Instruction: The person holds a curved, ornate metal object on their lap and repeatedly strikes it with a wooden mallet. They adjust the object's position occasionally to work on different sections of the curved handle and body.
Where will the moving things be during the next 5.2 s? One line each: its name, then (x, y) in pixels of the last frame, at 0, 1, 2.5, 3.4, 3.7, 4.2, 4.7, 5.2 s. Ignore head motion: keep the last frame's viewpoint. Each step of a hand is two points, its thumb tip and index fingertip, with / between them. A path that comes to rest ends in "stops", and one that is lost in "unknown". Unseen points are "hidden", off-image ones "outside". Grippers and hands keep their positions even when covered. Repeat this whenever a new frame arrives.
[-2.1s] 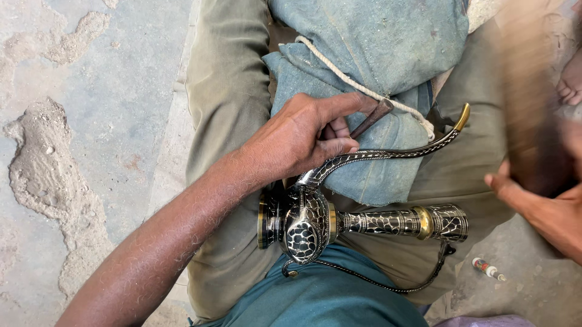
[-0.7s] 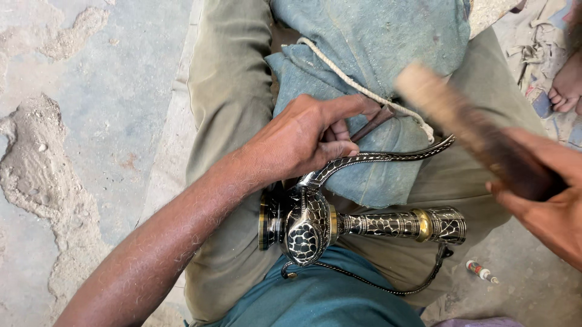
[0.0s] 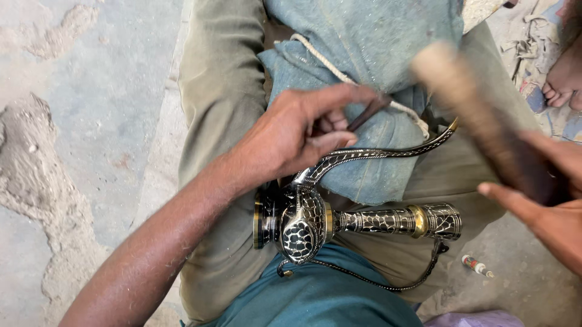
wooden mallet stick: (486, 125) (565, 144) (563, 157) (499, 206) (527, 215) (493, 214) (496, 192) (520, 212)
small metal chisel: (366, 114) (381, 130) (385, 136) (398, 143) (401, 154) (397, 173) (329, 117) (324, 134)
left hand: (358, 140)/(380, 98) (365, 155)/(393, 112) (361, 159)/(400, 120) (376, 161)/(408, 129) (372, 163)/(414, 145) (380, 158)/(404, 165) (324, 150)/(333, 105) (321, 159)/(325, 127)
right hand: (490, 183)/(508, 177) (496, 201)/(505, 184) (485, 208)/(514, 180) (470, 251)/(480, 223) (489, 244)/(513, 209) (447, 240)/(460, 224) (472, 229)/(470, 199) (486, 226)/(509, 203)

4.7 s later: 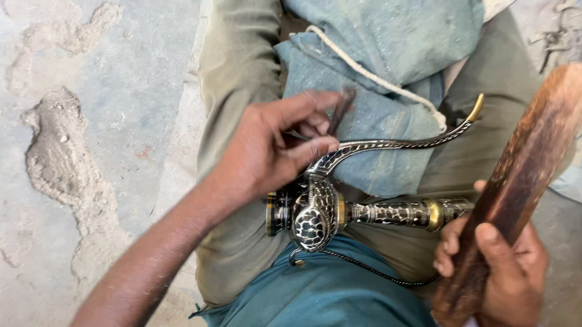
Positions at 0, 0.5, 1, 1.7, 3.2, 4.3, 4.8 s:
wooden mallet stick: (511, 191) (536, 212) (471, 120) hidden (464, 151) (515, 118) (463, 171)
small metal chisel: (339, 112) (334, 129) (323, 128) (329, 131) (334, 147) (344, 141) (341, 150)
left hand: (334, 145)/(344, 100) (330, 155)/(336, 122) (325, 159)/(325, 119) (326, 160)/(324, 120) (329, 162)/(335, 130) (338, 160)/(344, 128) (339, 162)/(349, 131)
right hand: (485, 229)/(483, 198) (499, 225)/(524, 202) (491, 157)/(499, 111) (527, 141)/(545, 150) (506, 188)/(501, 155) (539, 193)/(515, 184) (487, 202)/(475, 192)

